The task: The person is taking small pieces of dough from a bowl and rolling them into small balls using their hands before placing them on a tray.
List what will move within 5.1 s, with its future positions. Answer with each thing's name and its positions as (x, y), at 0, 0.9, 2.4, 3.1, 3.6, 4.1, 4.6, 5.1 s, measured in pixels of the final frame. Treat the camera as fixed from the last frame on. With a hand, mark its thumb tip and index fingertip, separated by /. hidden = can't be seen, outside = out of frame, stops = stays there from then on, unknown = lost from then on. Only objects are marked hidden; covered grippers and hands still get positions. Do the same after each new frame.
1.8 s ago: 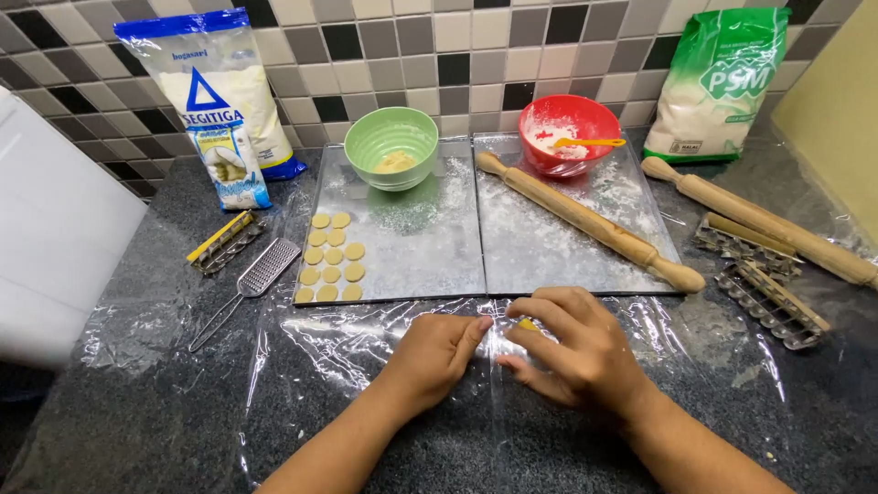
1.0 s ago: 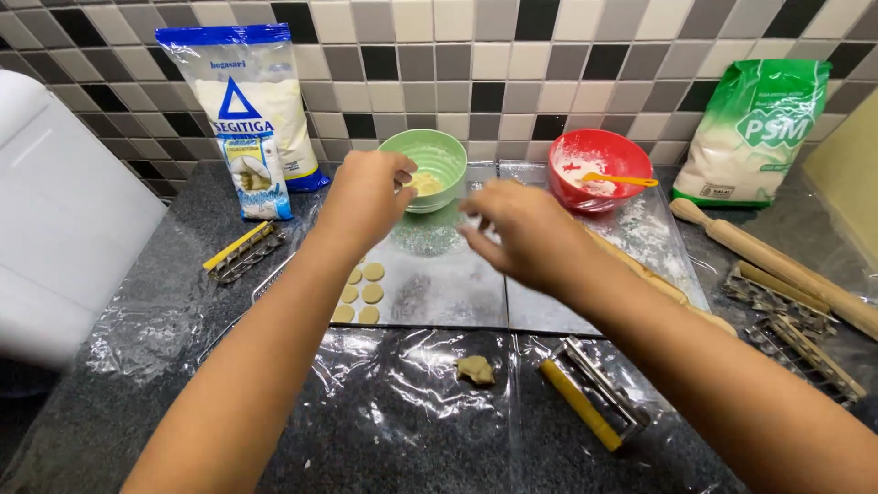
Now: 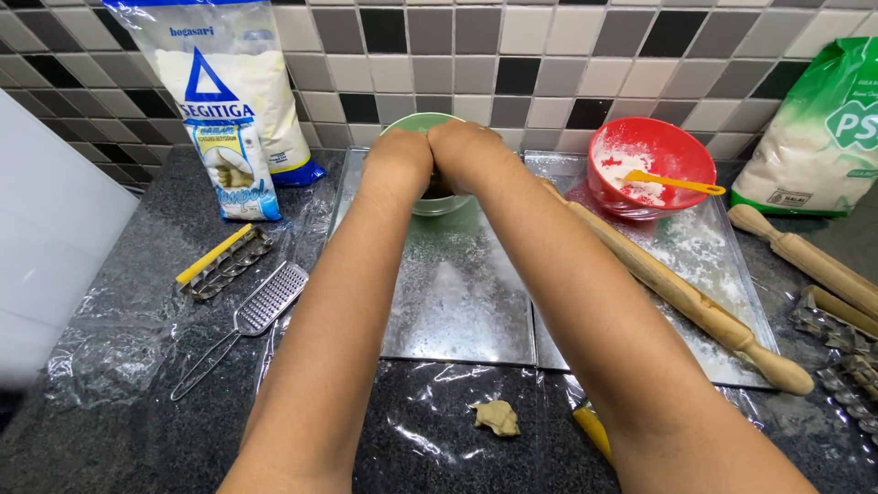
metal dough cutter with yellow handle: (591, 423) (591, 423) (591, 423) (591, 423) (591, 423) (591, 423) (622, 429) (616, 410)
pale yellow dough piece: hidden hidden (537, 92) (487, 404) (519, 490) (508, 412) (500, 405) hidden
left hand: (430, 138)/(419, 162) (433, 142)/(420, 162) (426, 193)/(418, 191) (584, 334)/(567, 355) (572, 461)/(591, 418) (584, 442)/(530, 396) (553, 400)/(554, 421) (535, 372)/(481, 426)
right hand: (458, 172)/(439, 173) (453, 185)/(448, 174) (542, 102)/(541, 107) (486, 485)/(493, 416) outside outside/(572, 413) (605, 430)/(635, 422) (642, 476)/(670, 466)

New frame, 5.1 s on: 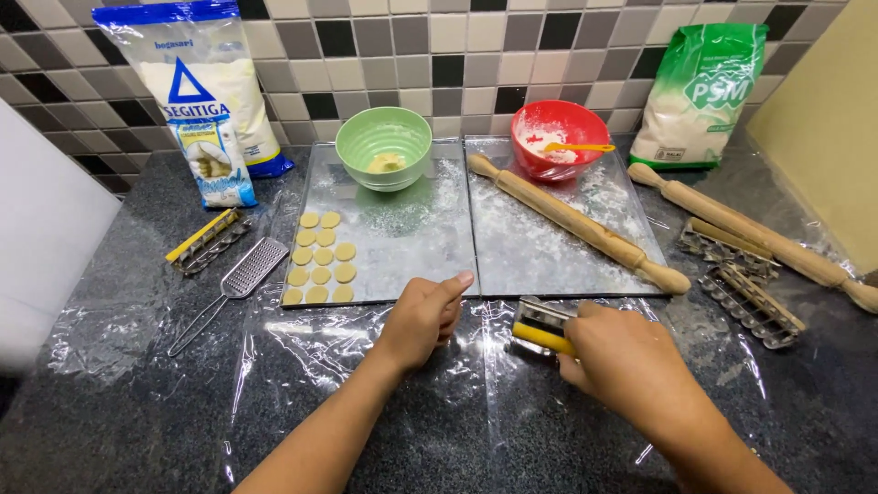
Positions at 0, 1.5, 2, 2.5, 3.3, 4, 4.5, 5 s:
metal dough cutter with yellow handle: (549, 328) (532, 236) stops
pale yellow dough piece: hidden (494, 305) (508, 322) (501, 320) (483, 327) (507, 316) stops
left hand: (468, 278)/(430, 326) (430, 300)/(462, 245) (444, 292)/(459, 252) (444, 289)/(458, 255) (457, 290)/(479, 275) stops
right hand: (566, 365)/(587, 355) (473, 313)/(467, 270) (474, 303)/(507, 344) (465, 307)/(459, 314) (463, 333)/(459, 304) (472, 302)/(461, 290) (467, 312)/(491, 354) (461, 320)/(497, 339)

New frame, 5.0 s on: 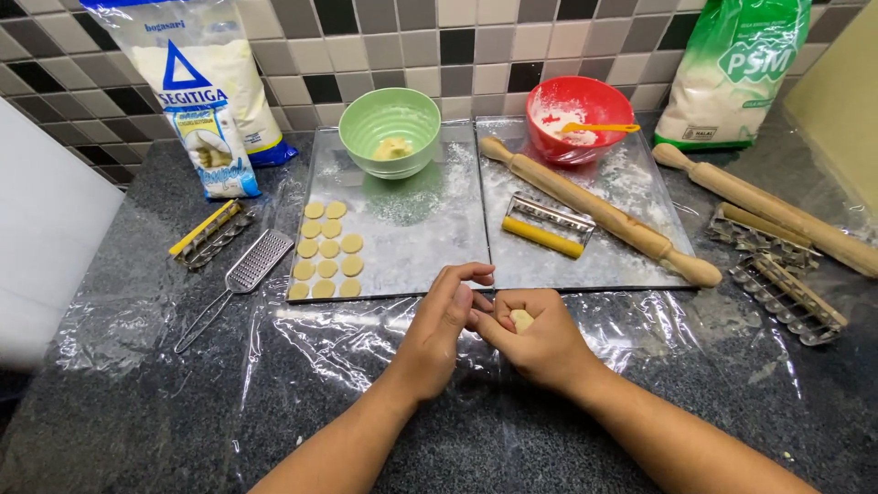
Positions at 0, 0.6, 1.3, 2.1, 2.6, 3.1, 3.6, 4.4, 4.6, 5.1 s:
pale yellow dough piece: (520, 320) (518, 321) (491, 303) (447, 313) (440, 304) (462, 312) (452, 315) (519, 306) (542, 305) (527, 317)
left hand: (465, 285)/(494, 272) (461, 284)/(503, 287) (498, 299)/(502, 275) (496, 308)/(464, 328) (483, 274)/(465, 337) (506, 296)/(473, 348) (501, 294)/(471, 340) (476, 317)/(464, 239) (452, 295)/(444, 229) (477, 318)/(478, 250)
right hand: (471, 317)/(510, 337) (482, 310)/(516, 342) (497, 343)/(506, 265) (503, 325)/(506, 337) (500, 313)/(503, 323) (506, 314)/(505, 320) (506, 308)/(505, 288) (490, 289)/(483, 253) (487, 293)/(517, 318) (487, 293)/(525, 333)

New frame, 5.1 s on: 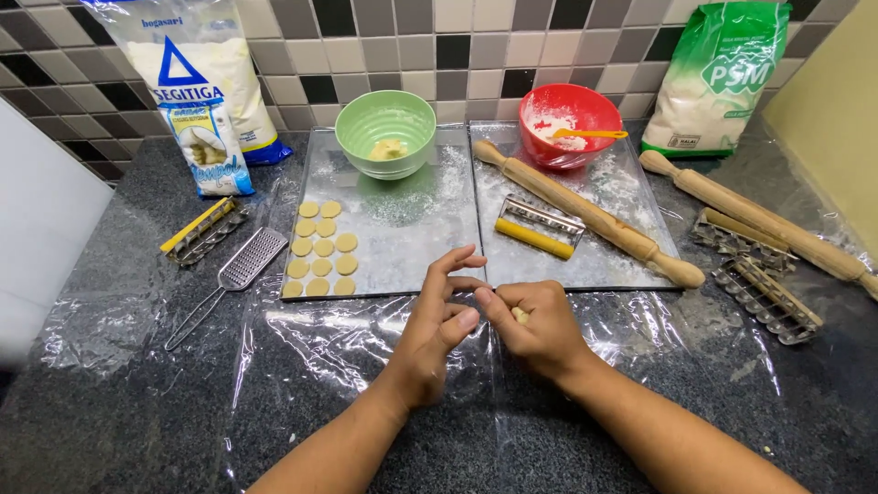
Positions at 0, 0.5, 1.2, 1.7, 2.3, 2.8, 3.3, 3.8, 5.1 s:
pale yellow dough piece: (520, 316) (512, 304) (510, 298) (518, 311) (516, 314) (513, 310) (511, 305) (516, 304) (428, 290)
left hand: (472, 314)/(472, 249) (474, 310)/(477, 254) (467, 300)/(470, 254) (468, 304)/(474, 255) (472, 307)/(479, 259) (474, 308)/(481, 259) (464, 297)/(468, 253) (462, 296)/(466, 253) (421, 266)/(428, 262)
right hand: (480, 292)/(517, 332) (495, 303)/(502, 318) (489, 288)/(497, 320) (487, 288)/(472, 314) (490, 287)/(521, 338) (496, 284)/(507, 341) (477, 302)/(489, 308) (485, 291)/(469, 275) (499, 298)/(508, 266)

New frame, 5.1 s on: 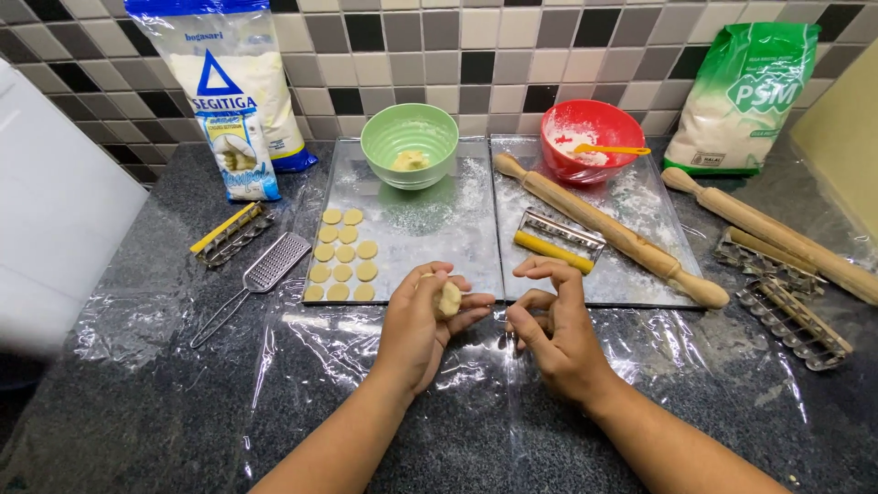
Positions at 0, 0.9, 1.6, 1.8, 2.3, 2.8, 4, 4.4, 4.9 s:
pale yellow dough piece: (447, 298) (458, 313) (461, 302) (454, 310) (481, 301) (480, 313) (508, 307) (549, 296) (555, 317)
left hand: (442, 275)/(448, 271) (498, 287)/(471, 354) (497, 290)/(495, 324) (508, 292)/(467, 347) (507, 306)/(512, 291) (513, 301)/(490, 349) (508, 333)/(491, 269) (530, 351)/(493, 264) (517, 341)/(492, 265)
right hand: (518, 309)/(529, 278) (505, 310)/(516, 292) (522, 301)/(530, 285) (529, 299)/(530, 285) (541, 290)/(534, 279) (538, 291)/(532, 281) (498, 320)/(510, 273) (529, 289)/(516, 257) (519, 287)/(542, 342)

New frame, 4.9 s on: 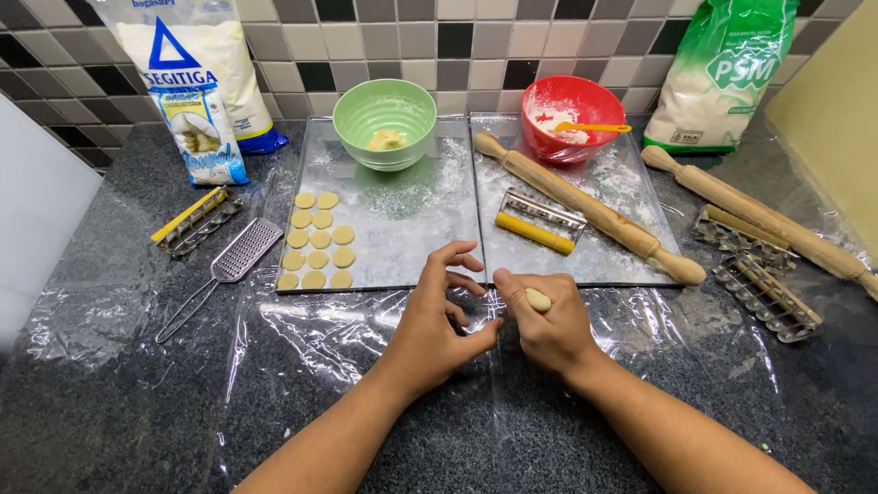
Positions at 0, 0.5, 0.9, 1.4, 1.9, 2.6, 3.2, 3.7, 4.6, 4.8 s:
pale yellow dough piece: (536, 299) (526, 297) (519, 295) (538, 293) (531, 296) (522, 300) (510, 281) (442, 280) (447, 281) (454, 288)
left hand: (498, 325)/(472, 248) (496, 322)/(471, 250) (495, 320)/(471, 252) (493, 321)/(473, 253) (492, 322)/(476, 257) (479, 316)/(475, 256) (503, 323)/(474, 262) (435, 260)/(455, 255) (476, 278)/(471, 315) (492, 284)/(493, 317)
right hand: (500, 270)/(523, 325) (522, 268)/(528, 320) (487, 268)/(491, 302) (505, 263)/(520, 318) (516, 257)/(519, 315) (476, 303)/(507, 324) (501, 300)/(506, 248) (486, 332)/(515, 247) (489, 322)/(494, 262) (489, 318)/(492, 262)

